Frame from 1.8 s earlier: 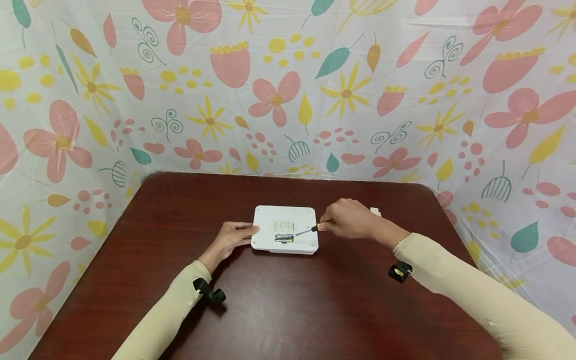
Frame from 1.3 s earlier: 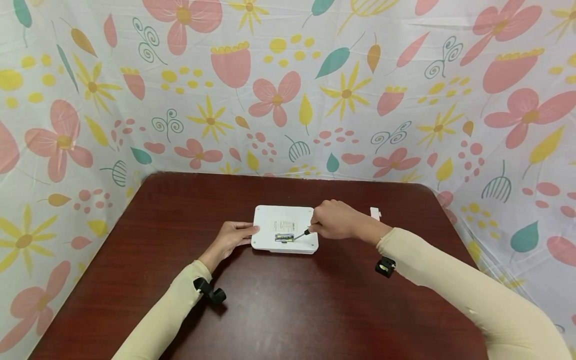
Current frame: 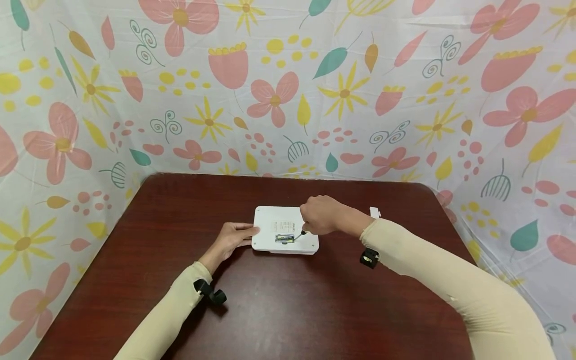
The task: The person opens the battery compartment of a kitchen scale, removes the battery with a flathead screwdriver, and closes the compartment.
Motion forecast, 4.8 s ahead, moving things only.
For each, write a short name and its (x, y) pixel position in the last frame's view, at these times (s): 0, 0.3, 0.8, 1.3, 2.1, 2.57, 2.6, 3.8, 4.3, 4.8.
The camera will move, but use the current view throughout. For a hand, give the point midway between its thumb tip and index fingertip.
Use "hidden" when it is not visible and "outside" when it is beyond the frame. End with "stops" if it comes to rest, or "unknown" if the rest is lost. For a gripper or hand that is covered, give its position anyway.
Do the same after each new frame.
yellow-handled screwdriver: (304, 232) (306, 231) (304, 233) (304, 234) (309, 233) (312, 232) (312, 232) (315, 235) (317, 235) (338, 221)
right hand: (319, 228) (322, 229) (318, 230) (318, 232) (325, 234) (324, 234) (324, 234) (326, 235) (327, 235) (348, 224)

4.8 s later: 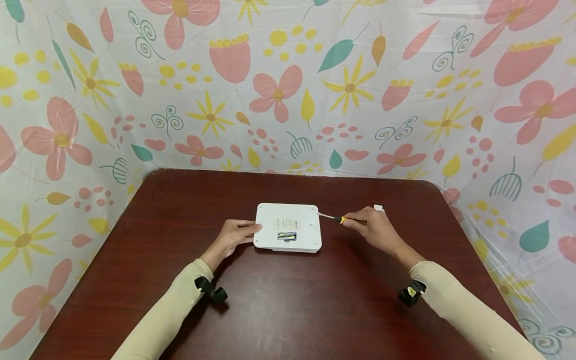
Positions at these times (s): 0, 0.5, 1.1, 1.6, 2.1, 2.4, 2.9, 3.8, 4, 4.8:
yellow-handled screwdriver: (341, 220) (356, 226) (362, 229) (360, 229) (356, 233) stops
right hand: (352, 222) (366, 226) (369, 229) (369, 228) (368, 215) (350, 204) (314, 223) (304, 236) stops

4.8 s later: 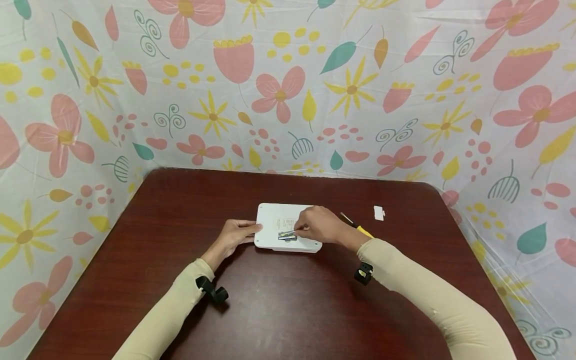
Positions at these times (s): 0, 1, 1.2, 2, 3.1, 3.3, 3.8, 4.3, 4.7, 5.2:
small cylindrical battery: (288, 233) (322, 208) (337, 202) (344, 218) (339, 228) (339, 229) (338, 229) (339, 229) (339, 229) hidden
right hand: (304, 234) (337, 211) (351, 207) (359, 223) (356, 230) (357, 229) (354, 232) (347, 219) (328, 218) (303, 227)

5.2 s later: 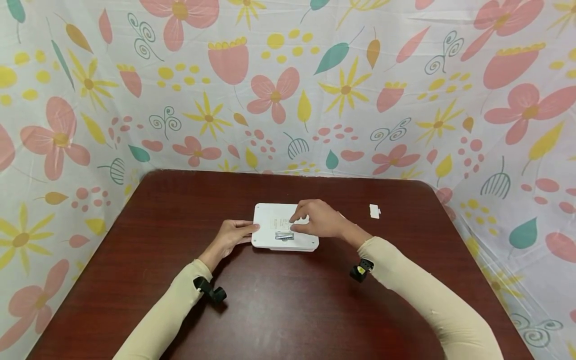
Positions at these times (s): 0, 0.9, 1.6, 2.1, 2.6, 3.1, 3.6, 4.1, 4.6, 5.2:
small cylindrical battery: (284, 235) (282, 235) (280, 235) (279, 235) (280, 235) (280, 235) (284, 232) (293, 221) (313, 214) (332, 225)
right hand: (300, 226) (293, 239) (295, 241) (298, 237) (300, 237) (298, 237) (299, 231) (307, 224) (326, 218) (344, 230)

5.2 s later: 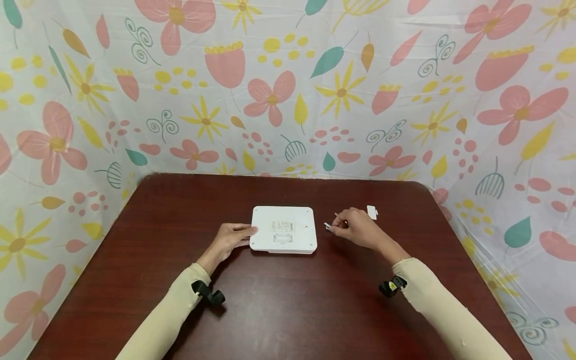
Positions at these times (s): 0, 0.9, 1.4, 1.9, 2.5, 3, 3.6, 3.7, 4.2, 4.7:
small cylindrical battery: (329, 226) (335, 237) stops
right hand: (341, 231) (347, 241) (347, 241) (347, 236) (357, 221) (381, 208) (387, 212) (387, 212) (386, 207) (382, 200)

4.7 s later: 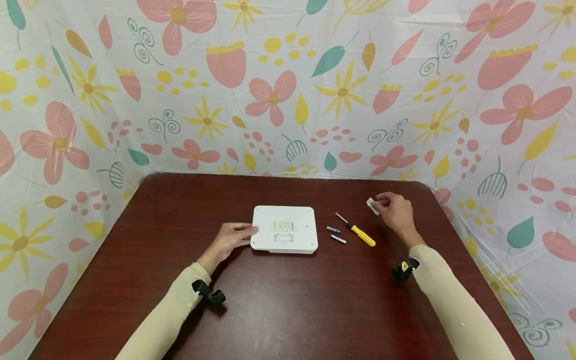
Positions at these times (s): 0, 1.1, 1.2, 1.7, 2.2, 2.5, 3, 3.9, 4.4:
white plastic battery cover: (373, 206) (318, 210) (310, 213) (285, 236) stops
right hand: (384, 200) (330, 216) (324, 220) (298, 236) (292, 241) (291, 243) (290, 244) (292, 244) (296, 245)

